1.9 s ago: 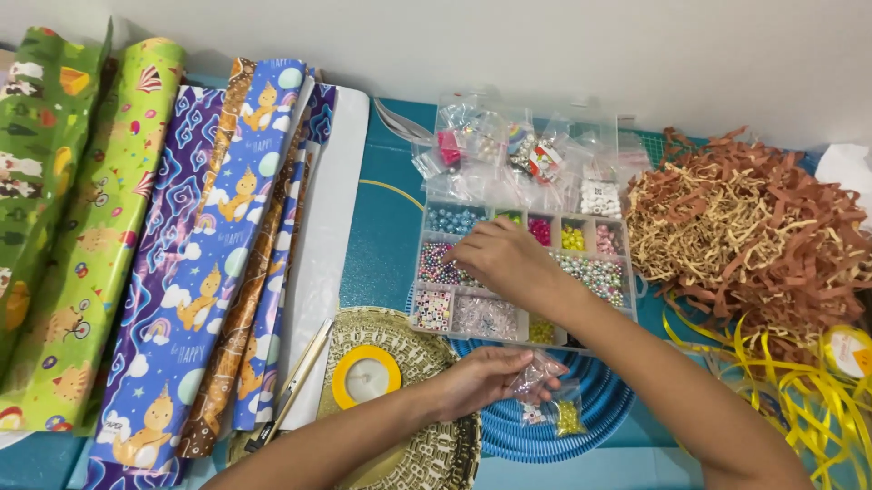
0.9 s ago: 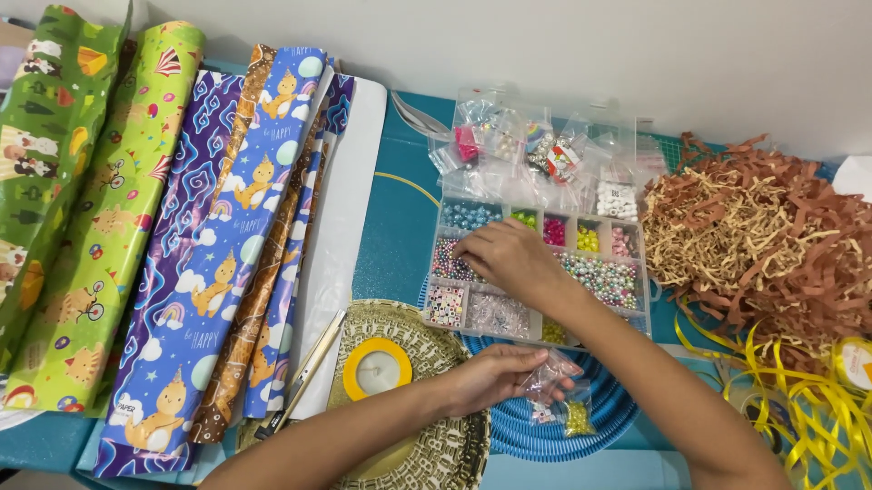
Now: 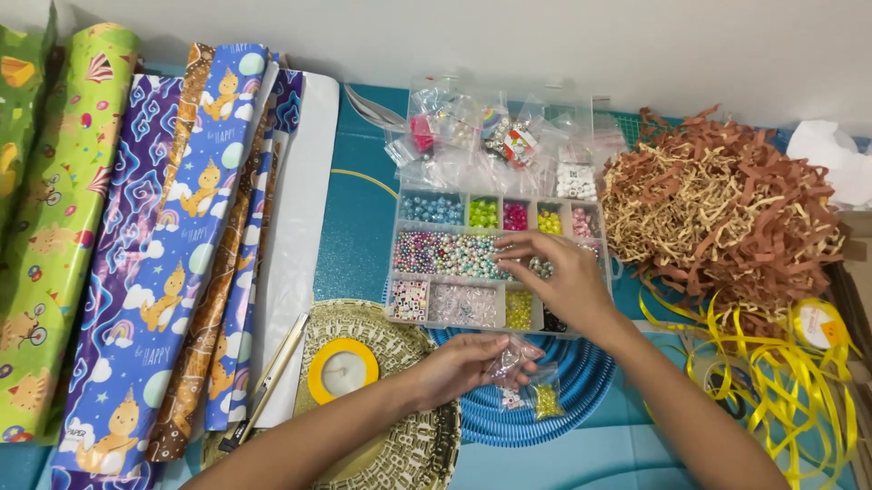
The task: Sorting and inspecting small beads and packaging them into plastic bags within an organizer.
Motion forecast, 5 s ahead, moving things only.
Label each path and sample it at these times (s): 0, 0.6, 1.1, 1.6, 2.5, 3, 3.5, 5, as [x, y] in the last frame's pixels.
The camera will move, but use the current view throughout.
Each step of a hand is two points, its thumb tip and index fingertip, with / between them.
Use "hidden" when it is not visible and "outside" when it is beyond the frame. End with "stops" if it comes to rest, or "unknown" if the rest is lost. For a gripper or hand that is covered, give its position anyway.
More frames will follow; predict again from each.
right hand: [502, 269]/[497, 244] [541, 329]/[528, 320] [535, 341]/[530, 333] [532, 344]/[525, 337] [522, 315]/[511, 308] [441, 234]/[422, 236] [455, 240]/[434, 238] [428, 250]/[426, 244]

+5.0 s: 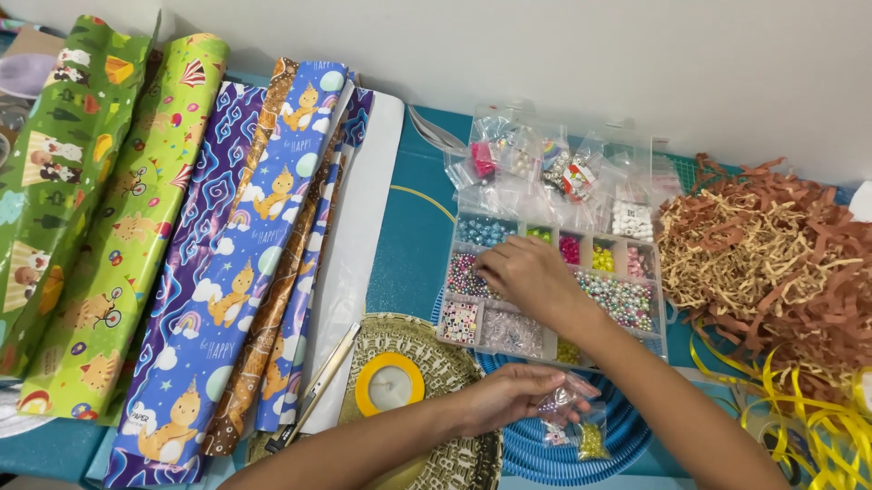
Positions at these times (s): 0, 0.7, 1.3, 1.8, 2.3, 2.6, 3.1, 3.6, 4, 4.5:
right hand: [479, 273]/[477, 268] [594, 382]/[586, 374] [595, 380]/[593, 346] [568, 342]/[553, 329] [473, 286]/[454, 279] [466, 277]/[459, 277] [561, 337]/[550, 333] [596, 379]/[580, 370] [597, 383]/[581, 366] [582, 339]/[569, 320]

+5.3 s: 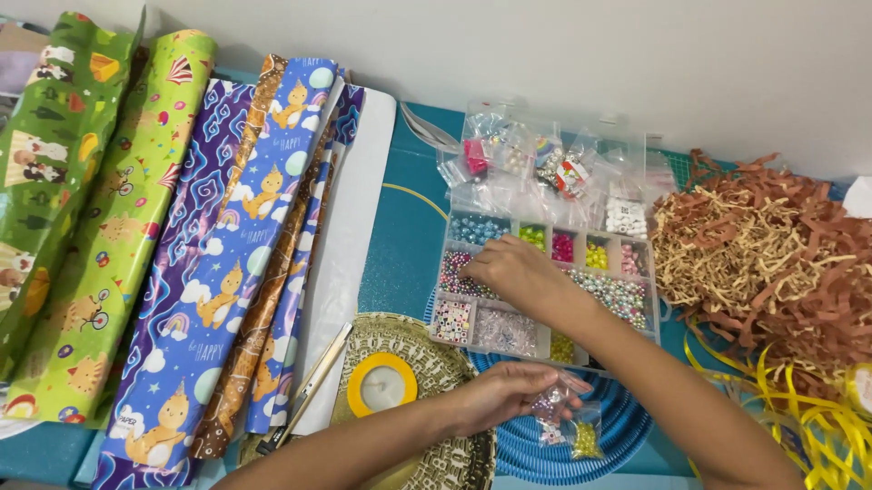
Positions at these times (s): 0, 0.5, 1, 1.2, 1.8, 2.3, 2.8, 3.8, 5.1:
right hand: [487, 285]/[463, 275] [473, 278]/[467, 269] [485, 288]/[483, 275] [511, 297]/[507, 286] [587, 381]/[580, 363] [587, 380]/[576, 364] [589, 381]/[577, 363] [521, 274]/[514, 271] [487, 268]/[470, 261]

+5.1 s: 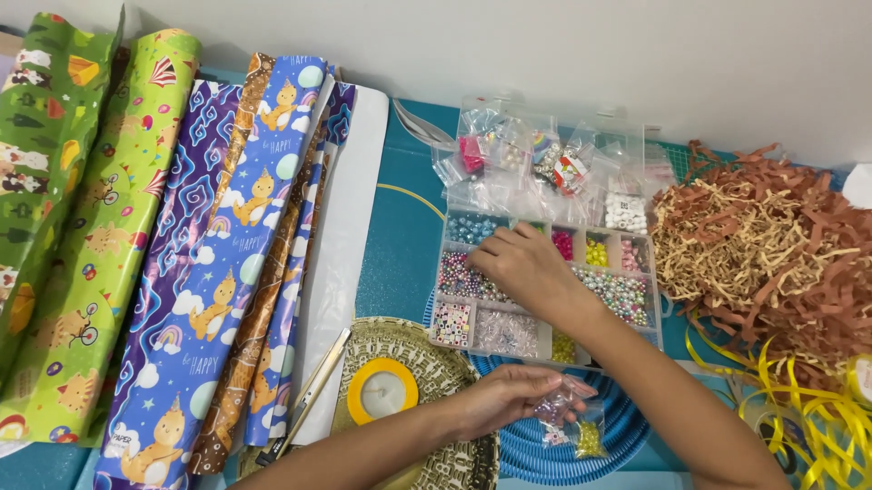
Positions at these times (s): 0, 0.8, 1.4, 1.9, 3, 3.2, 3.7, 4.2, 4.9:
right hand: [486, 268]/[469, 261] [488, 285]/[466, 277] [472, 277]/[464, 274] [491, 285]/[479, 265] [588, 374]/[579, 367] [588, 376]/[578, 369] [588, 378]/[574, 370] [579, 338]/[566, 326] [490, 279]/[478, 273]

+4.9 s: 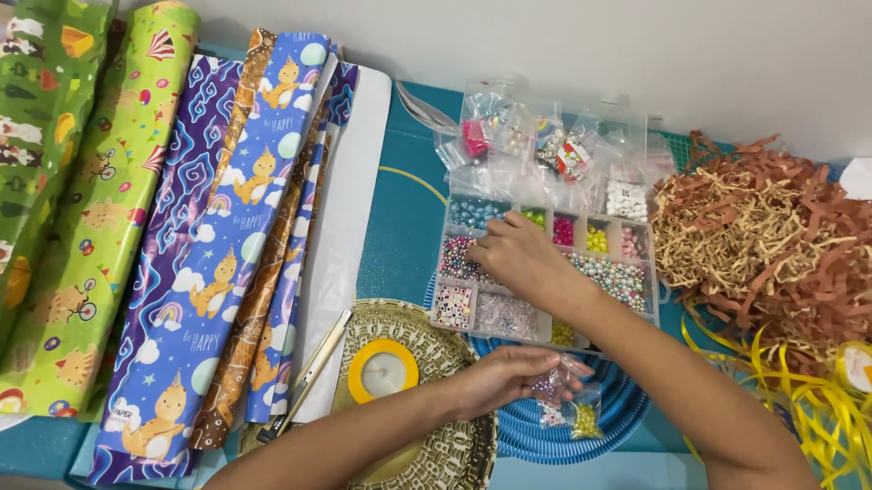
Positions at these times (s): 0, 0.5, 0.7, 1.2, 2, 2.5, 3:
right hand: [491, 266]/[480, 260] [491, 263]/[482, 264] [488, 259]/[479, 261] [479, 263]/[471, 252] [597, 353]/[597, 341] [602, 359]/[590, 355] [592, 359]/[581, 353]

